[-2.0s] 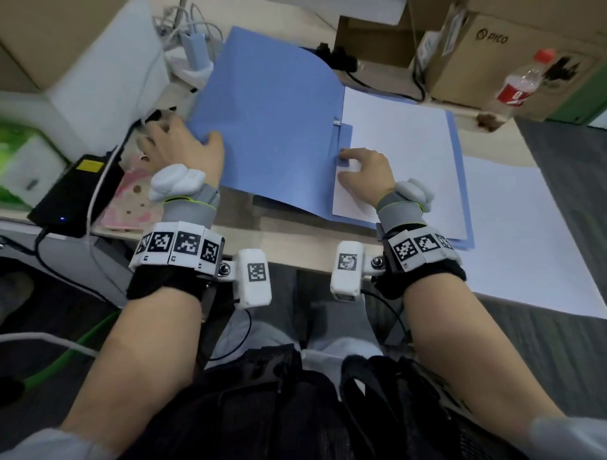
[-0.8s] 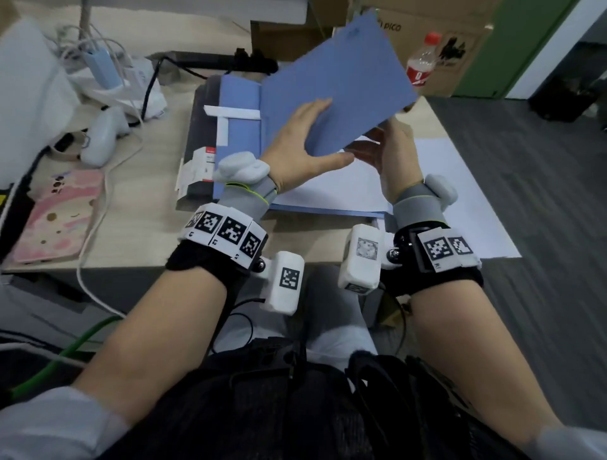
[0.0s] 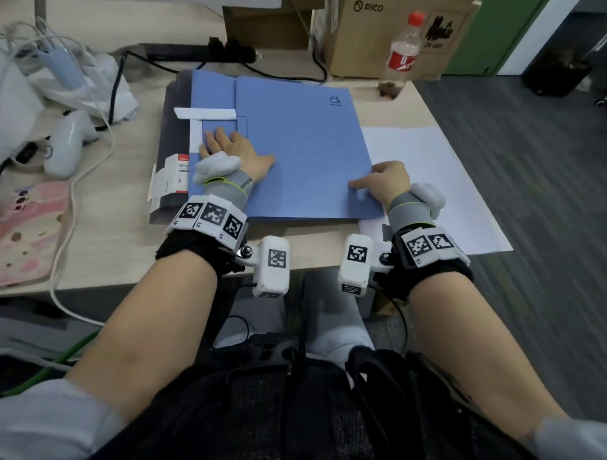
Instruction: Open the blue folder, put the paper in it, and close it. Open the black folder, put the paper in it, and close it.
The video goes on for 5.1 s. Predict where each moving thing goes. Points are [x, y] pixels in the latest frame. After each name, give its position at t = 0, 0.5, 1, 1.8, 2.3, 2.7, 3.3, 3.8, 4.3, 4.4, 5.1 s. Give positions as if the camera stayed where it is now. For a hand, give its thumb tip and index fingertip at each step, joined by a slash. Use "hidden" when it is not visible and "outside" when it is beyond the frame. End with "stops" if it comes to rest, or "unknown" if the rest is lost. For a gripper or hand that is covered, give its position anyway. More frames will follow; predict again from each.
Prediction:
blue folder: [299, 145] [305, 118] [293, 132] [286, 128] [288, 131] [282, 132] [268, 136] [260, 141] [275, 144] [280, 142] [270, 105]
black translucent folder: [175, 138] [175, 138] [175, 138] [175, 138] [175, 138] [175, 138] [175, 138] [172, 129] [180, 124] [183, 120] [126, 23]
white label strip: [205, 114] [205, 114] [205, 114] [194, 97] [192, 117] [204, 125] [197, 133] [203, 134] [217, 135] [221, 128] [209, 72]
left hand: [270, 157]/[226, 135] [248, 131]/[236, 113] [221, 123]/[223, 123] [181, 83]/[182, 97] [189, 90]/[193, 112] [202, 111]/[195, 107] [190, 125]/[206, 117] [189, 144]/[173, 158] [204, 146]/[185, 147] [202, 145]/[194, 146] [109, 22]/outside
right hand: [347, 185]/[360, 180] [344, 143]/[353, 148] [332, 140]/[340, 131] [328, 139]/[333, 121] [329, 137]/[334, 119] [324, 144]/[330, 127] [305, 135]/[314, 122] [294, 141]/[317, 145] [314, 145]/[324, 145] [316, 148]/[326, 148] [308, 129]/[322, 117]

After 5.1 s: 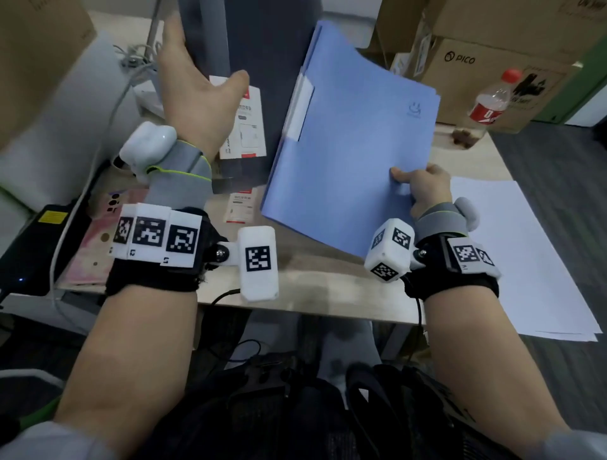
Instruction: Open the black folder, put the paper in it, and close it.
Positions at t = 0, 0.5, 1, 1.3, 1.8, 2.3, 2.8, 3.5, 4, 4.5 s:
blue folder: [353, 147] [322, 175] [266, 131] stops
black translucent folder: [261, 76] [245, 53] [319, 96] [332, 136] [327, 179] [334, 174] [357, 185] [415, 195] [354, 191] [317, 203]
black translucent folder: [242, 178] [230, 149] [309, 199] [322, 222] [316, 243] [330, 241] stops
white label strip: [299, 108] [264, 165] hidden hidden hidden hidden hidden hidden hidden hidden
left hand: [244, 72]/[217, 36] [225, 27]/[192, 0] [282, 97]/[265, 70] [293, 144]/[285, 133] [298, 177]/[276, 178] [278, 162]/[280, 171] [294, 173]/[297, 170] [334, 197]/[318, 200] [313, 146]/[328, 186] [185, 151]/[210, 156]
right hand: [386, 174]/[402, 165] [358, 175]/[376, 163] [396, 122]/[393, 147] [383, 155]/[391, 175] [378, 199]/[389, 213] [381, 201]/[390, 216] [407, 209]/[415, 224] [508, 194]/[507, 176] [373, 100]/[338, 111] [244, 188]/[264, 164]

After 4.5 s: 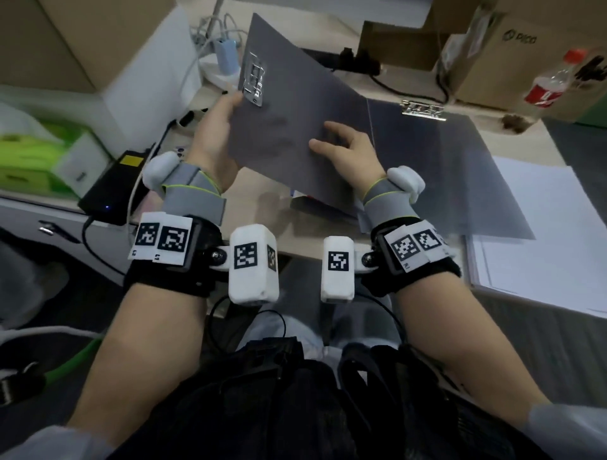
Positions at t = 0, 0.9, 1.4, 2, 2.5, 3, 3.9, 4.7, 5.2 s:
black translucent folder: [370, 156] [367, 156] [371, 164] [367, 162] [368, 161] [356, 163] [343, 176] [348, 173] [352, 170]
left hand: [257, 98]/[278, 104] [240, 133]/[234, 136] [239, 158]/[246, 144] [230, 90]/[236, 104] [253, 88]/[263, 90] [364, 108]/[360, 106] [401, 114]/[398, 113] [446, 89]/[444, 100] [445, 102]/[445, 112]
right hand: [302, 140]/[319, 125] [309, 140]/[336, 117] [308, 147]/[337, 123] [304, 146]/[332, 123] [316, 145]/[336, 122] [386, 136]/[392, 121] [384, 153]/[399, 134] stops

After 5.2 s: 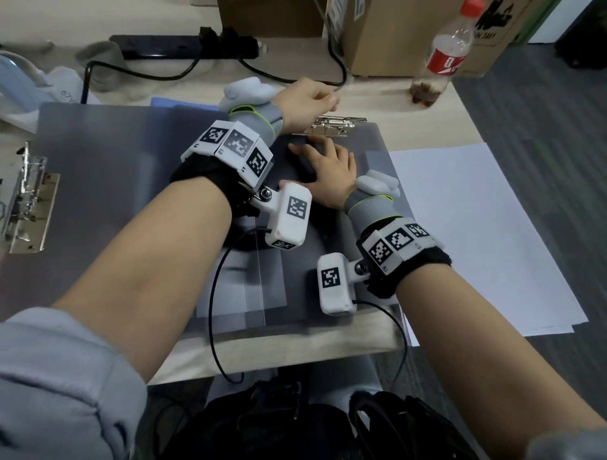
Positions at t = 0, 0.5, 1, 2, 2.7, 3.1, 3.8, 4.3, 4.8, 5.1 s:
white paper sheets: [474, 232] [474, 232] [474, 232] [460, 224] [470, 233] [472, 230] [472, 230] [481, 200] [578, 180] [532, 138]
left hand: [334, 100]/[338, 113] [335, 160]/[333, 150] [427, 230]/[432, 222] [461, 253]/[462, 247] [518, 246]/[508, 264] [516, 243]/[510, 257] [500, 250]/[503, 260] [524, 242]/[529, 250] [482, 171]/[444, 149] [456, 115]/[435, 113]
right hand: [279, 182]/[291, 146] [347, 190]/[337, 187] [504, 253]/[494, 236] [530, 280]/[537, 255] [508, 259]/[518, 257] [522, 256]/[522, 260] [531, 254]/[522, 269] [510, 263]/[526, 242] outside outside

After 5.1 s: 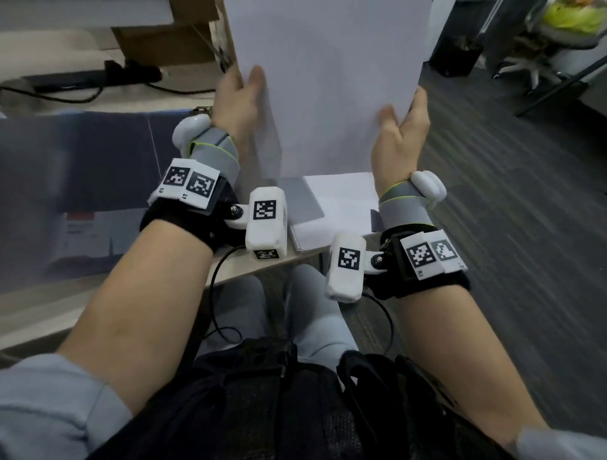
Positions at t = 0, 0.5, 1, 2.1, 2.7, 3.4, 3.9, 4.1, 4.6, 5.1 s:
white paper sheets: [327, 81] [264, 96] [230, 166] [218, 167] [224, 167] [218, 170] [221, 173] [223, 175] [220, 172] [222, 169]
left hand: [262, 66]/[262, 74] [215, 112]/[217, 102] [170, 154]/[181, 144] [160, 161]/[160, 158] [180, 141]/[182, 129] [189, 138]/[190, 117] [190, 141]/[188, 120] [192, 141]/[189, 121] [191, 140]/[188, 119] [194, 149]/[188, 126]
right hand: [387, 118]/[385, 93] [297, 125]/[307, 124] [277, 149]/[287, 144] [281, 157]/[281, 155] [236, 142]/[241, 141] [187, 98]/[198, 101] [179, 101]/[192, 114] [171, 106]/[199, 104] [185, 110]/[208, 102] [215, 127]/[215, 118]

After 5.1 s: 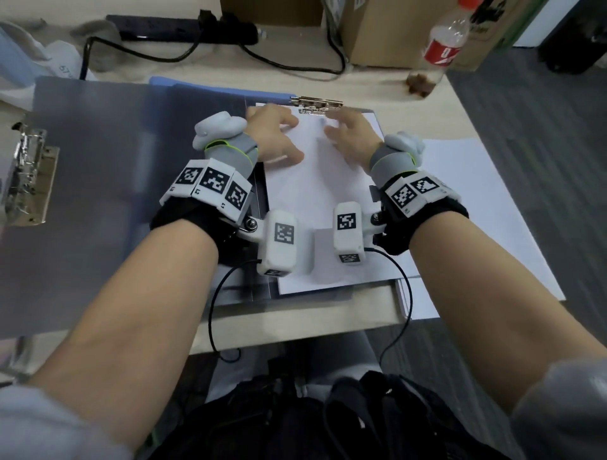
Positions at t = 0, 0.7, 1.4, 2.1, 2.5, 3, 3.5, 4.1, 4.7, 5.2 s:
black translucent folder: [247, 194] [247, 194] [247, 194] [247, 194] [247, 194] [247, 194] [247, 194] [247, 194] [246, 168] [248, 161]
white paper sheets: [484, 213] [484, 213] [459, 214] [456, 218] [522, 155] [463, 96] [357, 89] [193, 150] [142, 178] [144, 174]
left hand: [301, 154]/[296, 121] [428, 217]/[426, 201] [484, 233]/[471, 230] [503, 228]/[490, 229] [561, 175]/[580, 186] [375, 71]/[384, 82] [248, 129]/[255, 137] [8, 202]/[20, 171] [19, 226]/[25, 230] [27, 231]/[34, 217]
right hand: [327, 127]/[325, 113] [500, 202]/[483, 188] [525, 239]/[518, 226] [508, 233]/[506, 228] [564, 219]/[572, 205] [509, 171]/[527, 152] [364, 183]/[378, 180] [230, 207]/[247, 187] [189, 213]/[201, 206] [182, 216]/[216, 194]

